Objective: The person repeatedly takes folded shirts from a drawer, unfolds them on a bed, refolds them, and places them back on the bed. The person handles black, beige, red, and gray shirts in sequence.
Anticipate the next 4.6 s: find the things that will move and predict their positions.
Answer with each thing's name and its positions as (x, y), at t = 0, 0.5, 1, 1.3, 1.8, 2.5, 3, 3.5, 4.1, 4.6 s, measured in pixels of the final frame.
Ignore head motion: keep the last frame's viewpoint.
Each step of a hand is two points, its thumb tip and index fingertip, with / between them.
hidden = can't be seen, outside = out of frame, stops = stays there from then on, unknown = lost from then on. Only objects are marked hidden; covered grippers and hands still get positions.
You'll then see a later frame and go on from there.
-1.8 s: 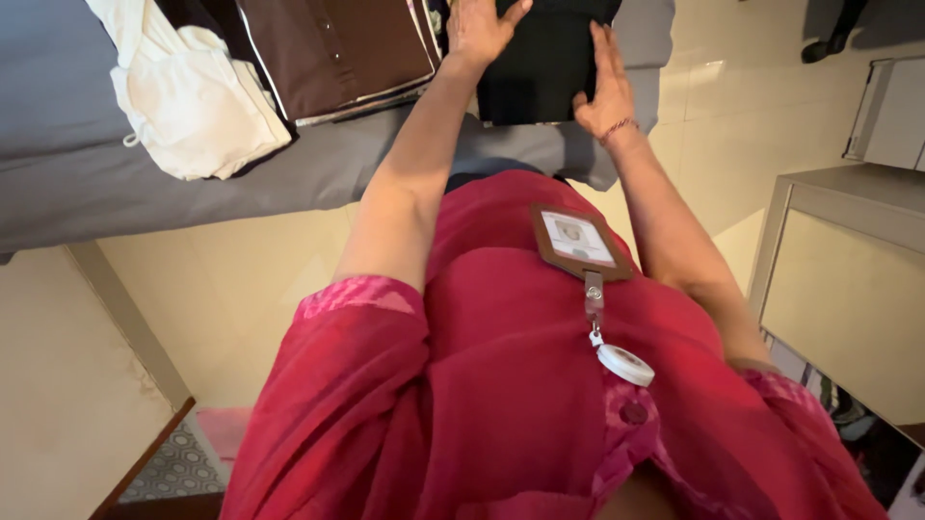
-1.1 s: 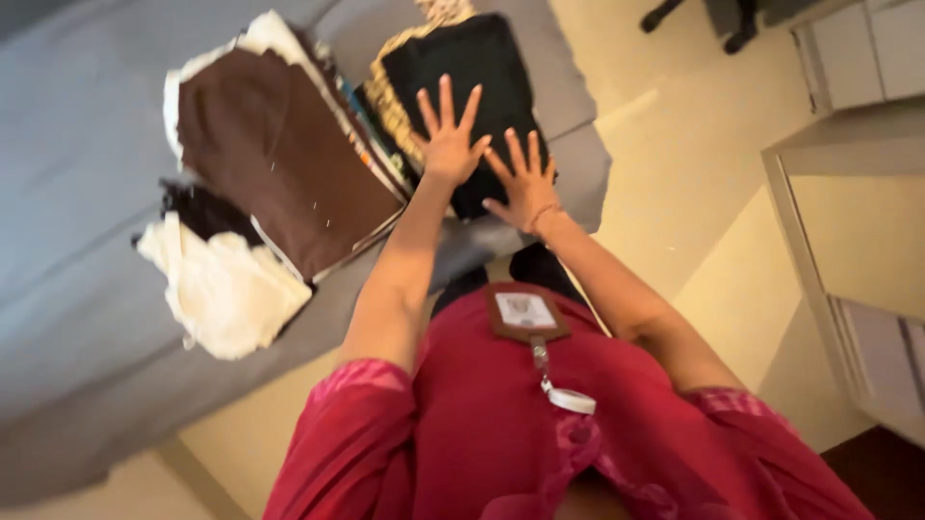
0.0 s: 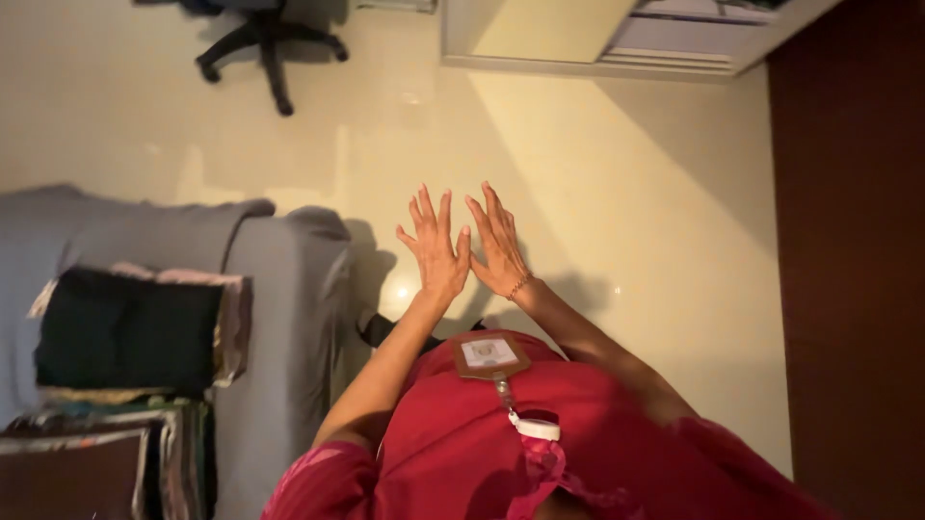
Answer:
left hand: (468, 227)/(447, 191) (607, 187)/(617, 147) (697, 71)/(730, 26) (716, 34)/outside outside outside outside outside outside outside
right hand: (464, 245)/(470, 195) (599, 201)/(632, 153) (696, 71)/(735, 24) (715, 28)/outside outside outside outside outside outside outside

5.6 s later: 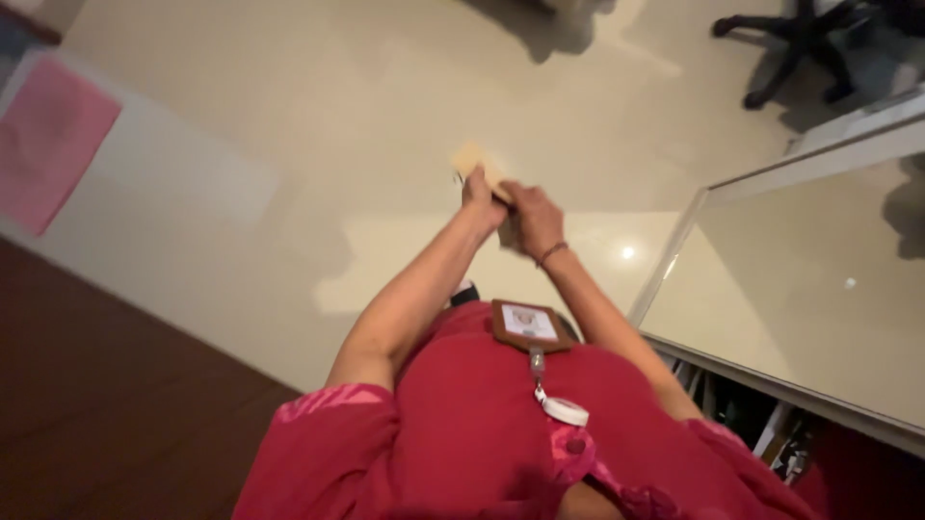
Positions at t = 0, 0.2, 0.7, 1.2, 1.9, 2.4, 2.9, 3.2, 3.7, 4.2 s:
beige buttoned top: (487, 176) (467, 85) outside outside outside outside outside outside outside outside
left hand: (478, 166)/(497, 163) (447, 84)/(467, 79) outside outside outside outside outside outside outside outside
right hand: (512, 208)/(503, 184) (521, 123)/(510, 96) outside outside outside outside outside outside outside outside

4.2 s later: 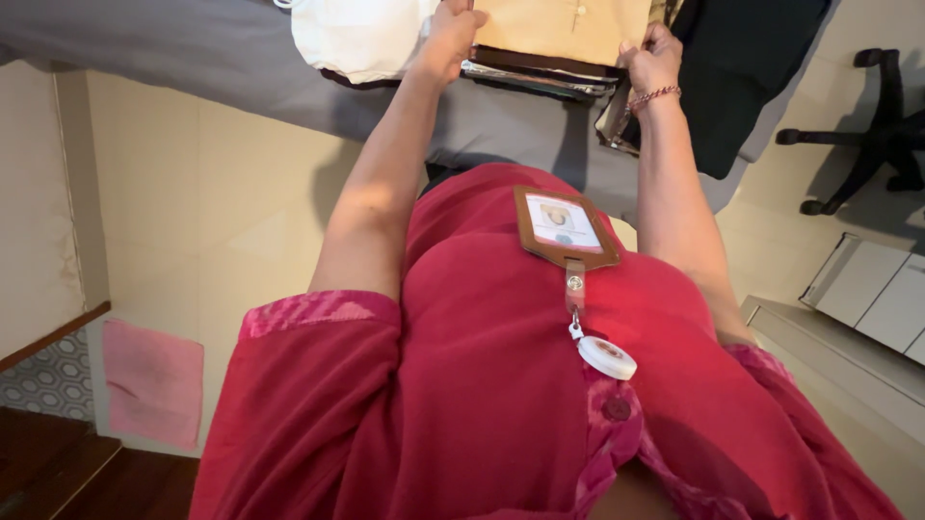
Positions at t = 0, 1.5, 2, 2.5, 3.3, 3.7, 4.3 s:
beige buttoned top: (556, 23) (560, 8) outside outside outside hidden hidden
left hand: (485, 15)/(488, 12) (476, 37)/(468, 27) (494, 121)/(492, 112) (566, 214)/(563, 208) (635, 502)/(639, 502) outside outside
right hand: (622, 43)/(632, 43) (618, 64)/(650, 36) (556, 139)/(592, 102) (592, 248)/(635, 234) (627, 517)/outside outside outside

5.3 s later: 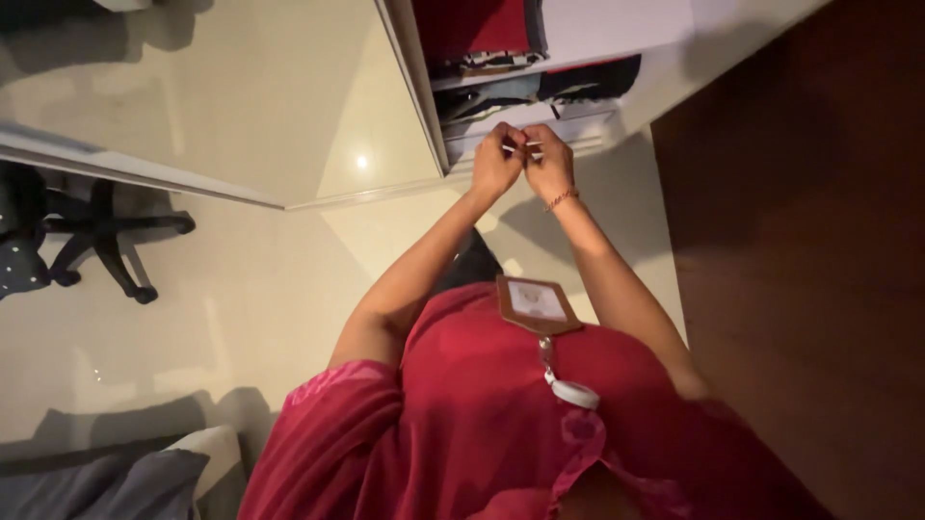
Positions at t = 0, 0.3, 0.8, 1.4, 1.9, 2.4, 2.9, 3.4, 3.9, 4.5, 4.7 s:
red polo shirt: (471, 26) (471, 26) (472, 30) (495, 13) (496, 44) (453, 219) (387, 458) outside outside outside outside
left hand: (521, 144)/(518, 140) (512, 101)/(507, 90) (494, 74)/(489, 69) (484, 46)/(489, 41) (423, 80)/(448, 53) (418, 251)/(420, 232) (393, 484)/(372, 464) outside outside outside outside
right hand: (526, 148)/(525, 135) (528, 94)/(530, 80) (510, 50)/(524, 38) outside (556, 46)/(520, 18) (491, 175)/(457, 170) (390, 389)/(359, 400) outside outside outside outside

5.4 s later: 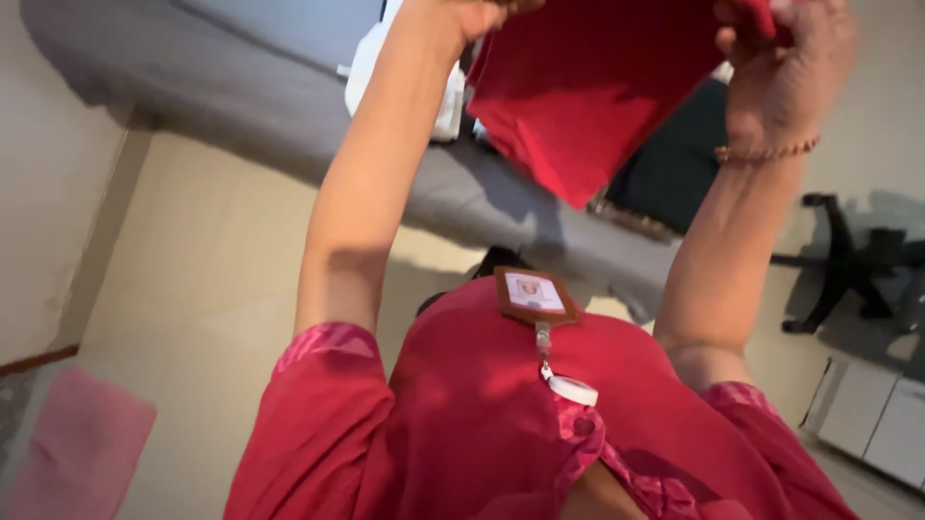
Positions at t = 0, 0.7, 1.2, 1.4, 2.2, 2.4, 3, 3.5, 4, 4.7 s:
red polo shirt: (593, 79) (575, 41) (559, 91) (556, 99) (554, 109) (553, 109) (553, 100) (550, 74) (568, 37) (568, 37)
right hand: (792, 6)/outside (610, 125)/(611, 106) (612, 89)/(624, 87) (604, 91)/(607, 88) (608, 94)/(610, 83) (606, 97)/(611, 83) (600, 105)/(611, 100) (582, 38)/outside (532, 60)/outside (533, 59)/outside

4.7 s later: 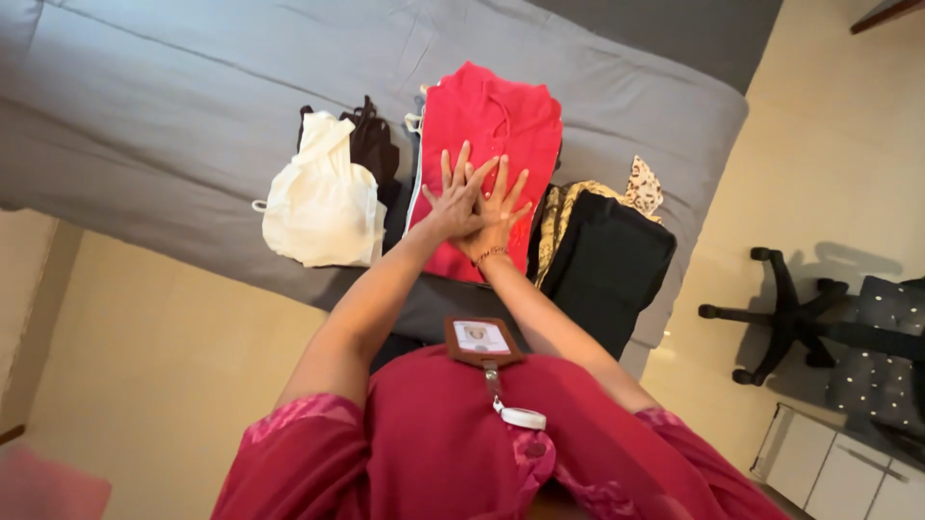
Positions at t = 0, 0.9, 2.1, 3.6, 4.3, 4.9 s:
left hand: (498, 222)/(491, 158) (461, 322)/(473, 268) outside outside outside outside
right hand: (439, 217)/(467, 163) (423, 311)/(467, 289) outside outside outside outside

